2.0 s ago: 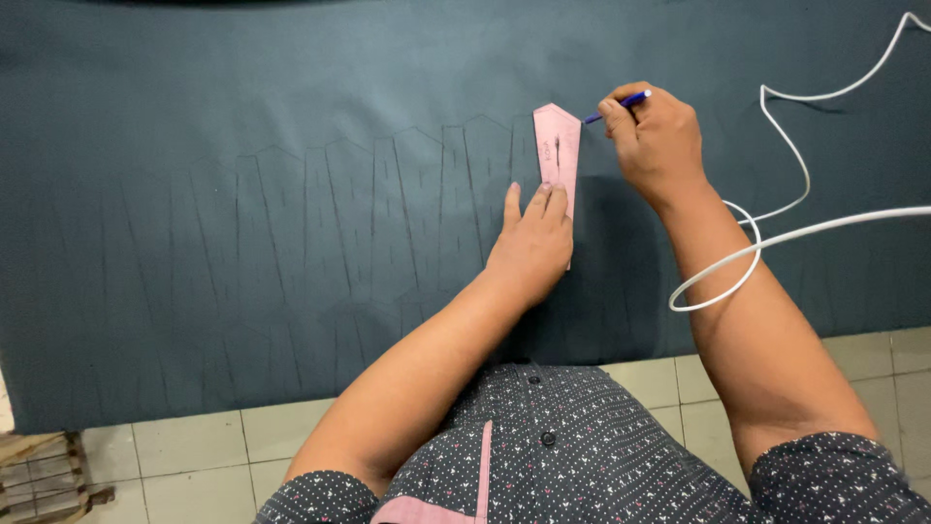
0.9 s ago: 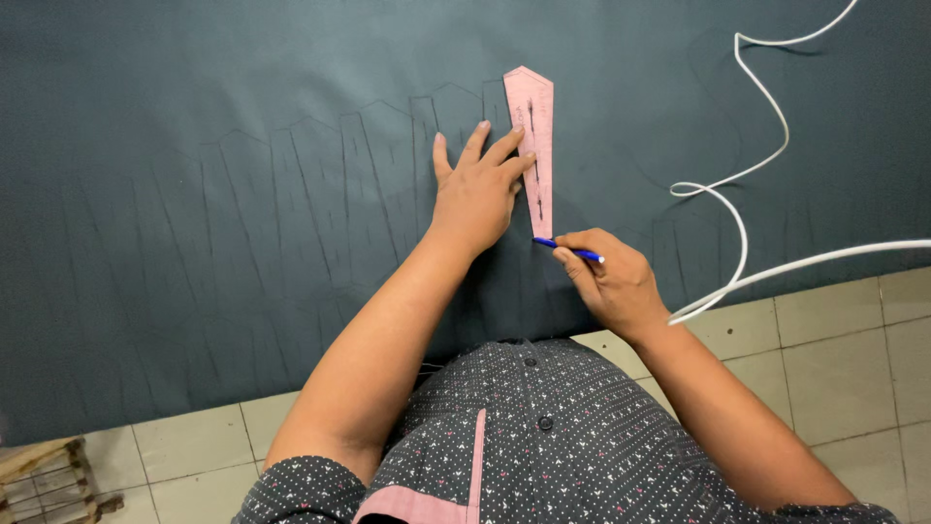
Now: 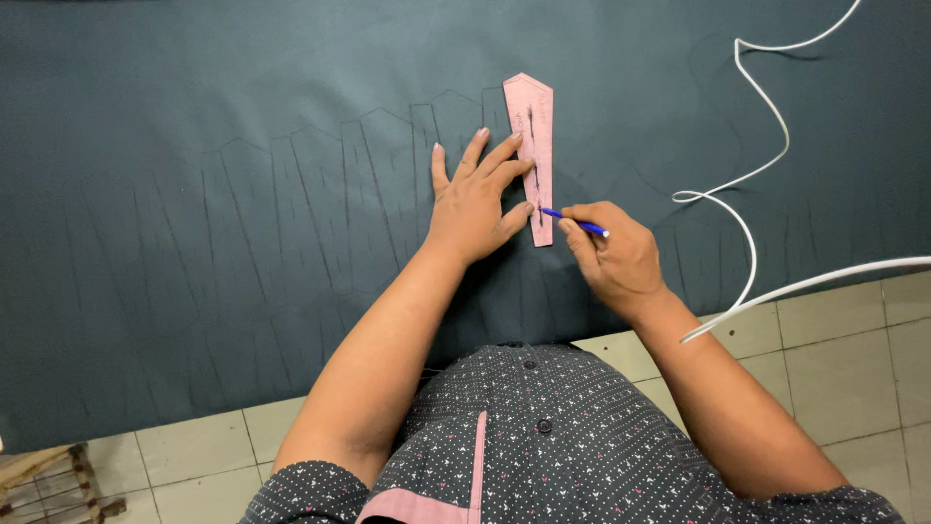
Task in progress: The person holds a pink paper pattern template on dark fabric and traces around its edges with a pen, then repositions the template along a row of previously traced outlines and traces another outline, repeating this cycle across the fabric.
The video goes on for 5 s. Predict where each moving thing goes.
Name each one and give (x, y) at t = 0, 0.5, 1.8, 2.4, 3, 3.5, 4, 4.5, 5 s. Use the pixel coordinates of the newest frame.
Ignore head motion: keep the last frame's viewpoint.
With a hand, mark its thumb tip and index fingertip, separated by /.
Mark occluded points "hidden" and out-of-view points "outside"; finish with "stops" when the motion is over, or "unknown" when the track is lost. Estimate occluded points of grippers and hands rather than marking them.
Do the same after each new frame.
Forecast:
pink paper pattern template: (537, 153) (537, 154) (537, 158) (534, 158) (544, 121) (581, 161) (561, 165) stops
blue pen: (575, 221) (578, 190) (575, 132) (569, 134) (609, 57) (626, 185) (602, 184) stops
left hand: (527, 210)/(527, 166) (527, 212)/(525, 170) (530, 213)/(526, 169) (525, 216)/(522, 169) (509, 195)/(485, 126) (518, 198)/(493, 138) (519, 199)/(537, 158) (543, 208)/(543, 158) (541, 206)/(544, 159)
right hand: (565, 223)/(570, 214) (568, 192)/(572, 179) (566, 134)/(572, 120) (560, 130)/(567, 130) (577, 72)/(578, 70) (593, 202)/(610, 183) (577, 206)/(593, 200) stops

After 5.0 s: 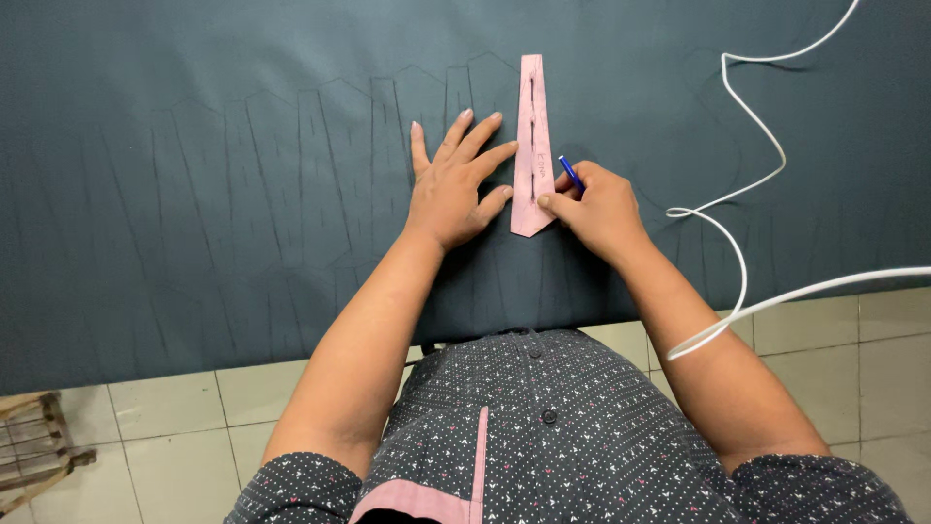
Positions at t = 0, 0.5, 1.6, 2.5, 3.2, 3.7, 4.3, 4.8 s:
pink paper pattern template: (534, 151) (531, 152) (531, 151) (536, 129) (534, 135) (540, 148) stops
blue pen: (573, 176) (569, 177) (566, 175) (519, 188) (568, 26) (593, 179) (565, 238) (548, 230)
left hand: (508, 194)/(515, 146) (511, 199)/(514, 146) (516, 203)/(516, 146) (563, 244)/(566, 224) (555, 206)/(545, 206) (528, 214)/(539, 172) (524, 213)/(524, 173) (517, 194)/(524, 174)
right hand: (544, 198)/(563, 192) (544, 200)/(557, 162) (544, 196)/(558, 166) (505, 192)/(514, 189) (549, 27)/(562, 25) (581, 176)/(586, 174) (554, 240)/(559, 232) (539, 234)/(541, 226)

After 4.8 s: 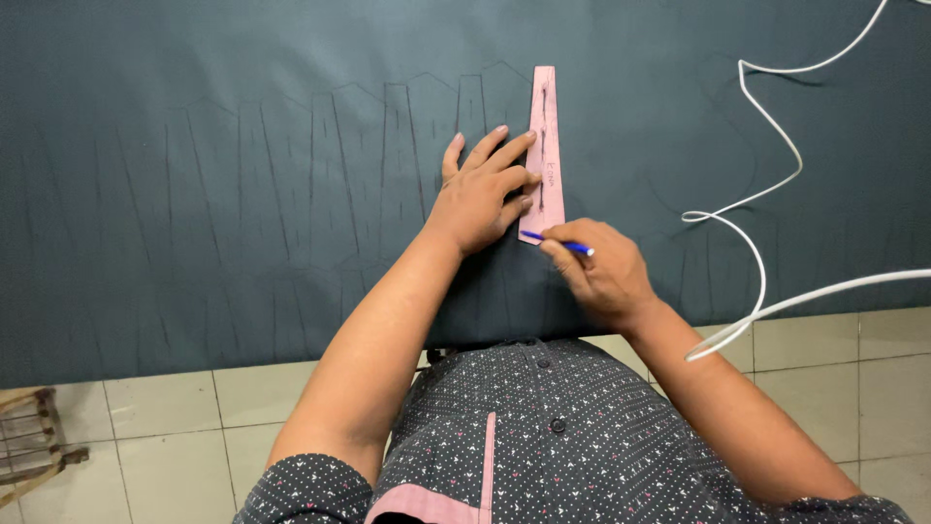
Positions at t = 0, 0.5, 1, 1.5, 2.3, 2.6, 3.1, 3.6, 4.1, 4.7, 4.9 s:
pink paper pattern template: (545, 160) (544, 164) (547, 169) (547, 168) (553, 135) (605, 145) (578, 139) stops
blue pen: (559, 242) (576, 192) (580, 147) (584, 102) (596, 137) (654, 126) (624, 127) (620, 128) (616, 132) (612, 155) (610, 155)
left hand: (527, 204)/(535, 184) (528, 208)/(527, 191) (528, 214)/(528, 195) (529, 212)/(528, 195) (527, 208)/(512, 125) (528, 198)/(523, 140) (563, 194)/(564, 128) stops
right hand: (549, 245)/(551, 237) (559, 195)/(568, 190) (568, 149)/(576, 142) (572, 104)/(579, 94) (564, 143)/(561, 150) (613, 140)/(619, 128) (585, 150)/(602, 132) (583, 148)/(602, 132) (580, 154)/(602, 117) (584, 186)/(597, 118) (585, 190)/(597, 121)

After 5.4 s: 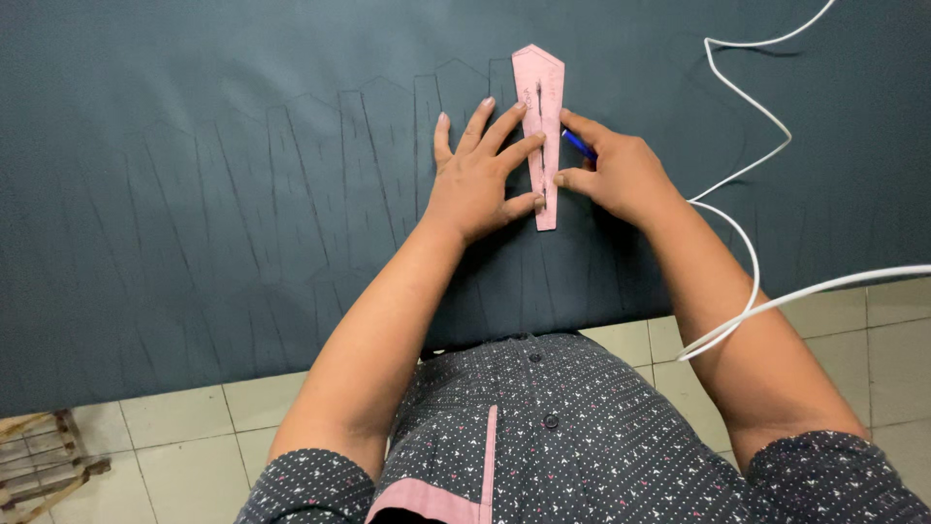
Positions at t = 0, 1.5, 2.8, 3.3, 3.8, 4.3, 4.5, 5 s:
blue pen: (579, 144) (577, 22) (585, 243) (571, 202) (582, 218) (588, 185) (580, 174) (581, 109)
left hand: (539, 206)/(541, 137) (557, 213)/(552, 198) (534, 188)/(539, 183) (528, 186)/(535, 182) (542, 200)/(533, 189) stops
right hand: (558, 175)/(565, 117) (559, 15)/(569, 19) (574, 247)/(579, 236) (559, 205)/(565, 197) (570, 221)/(577, 211) (575, 190)/(579, 175) (571, 180)/(575, 167) (570, 111)/(577, 98)

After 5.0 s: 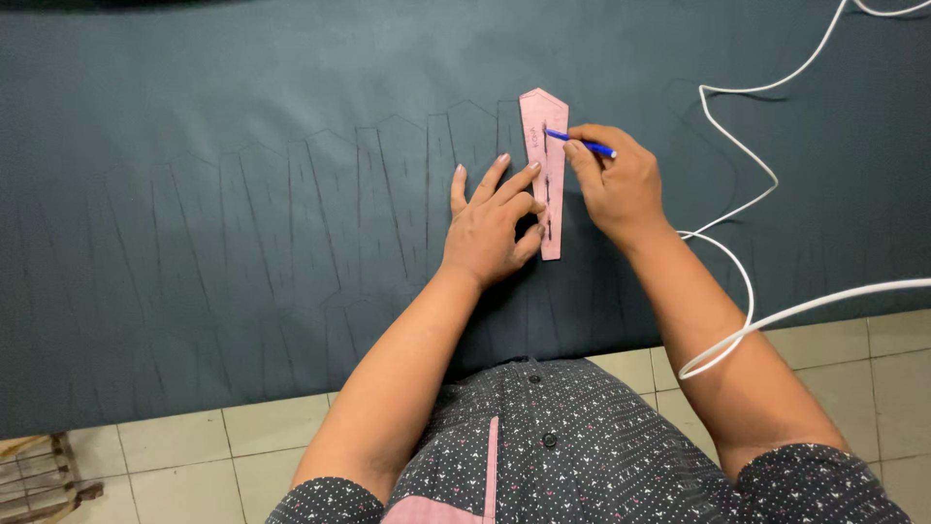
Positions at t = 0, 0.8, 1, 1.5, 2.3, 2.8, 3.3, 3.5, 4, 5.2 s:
pink paper pattern template: (548, 166) (541, 161) (564, 130) (582, 171) (585, 174) (585, 174) (585, 173) (580, 167) (583, 169) (585, 175)
blue pen: (580, 143) (572, 169) (649, 146) (616, 148) (619, 149) (617, 151) (612, 152) (615, 126) (589, 119) (638, 147)
left hand: (540, 226)/(532, 216) (532, 231)/(526, 168) (525, 217)/(519, 165) (558, 221)/(567, 158) (563, 226)/(571, 160) (564, 224)/(573, 160) (561, 224)/(576, 197) (589, 231)/(573, 180) (585, 233)/(581, 207) (570, 225)/(573, 209)
right hand: (570, 144)/(577, 132) (553, 171)/(552, 173) (614, 146)/(602, 145) (591, 170)/(603, 147) (593, 171)/(606, 161) (594, 172)/(605, 161) (593, 165)/(604, 156) (597, 132)/(604, 133) (568, 123)/(587, 130) (622, 144)/(626, 144)

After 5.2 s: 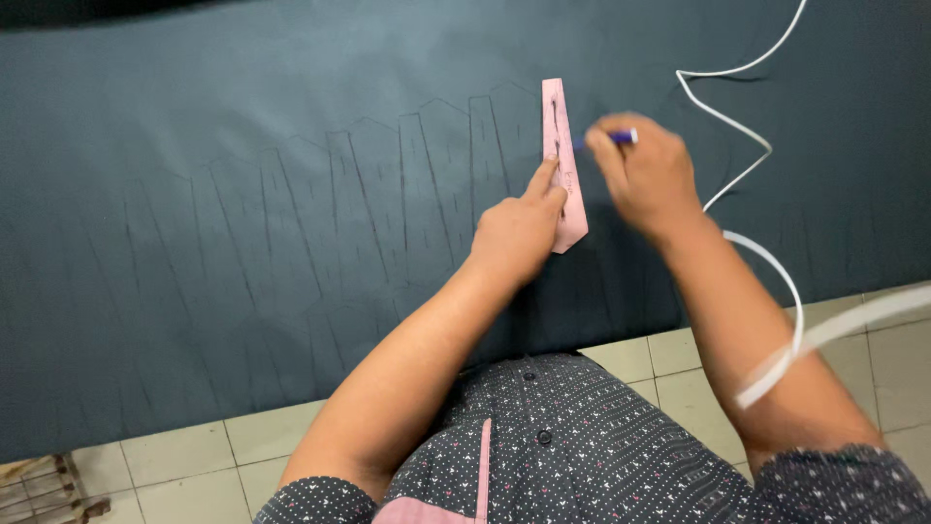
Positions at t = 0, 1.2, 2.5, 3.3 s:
blue pen: (611, 138) (584, 262) (600, 122) (571, 195)
left hand: (549, 221)/(551, 204) (536, 192)/(547, 181) (579, 246)/(557, 192) (573, 254)/(565, 223)
right hand: (594, 135)/(598, 136) (572, 264)/(575, 254) (589, 126)/(591, 113) (560, 192)/(563, 193)

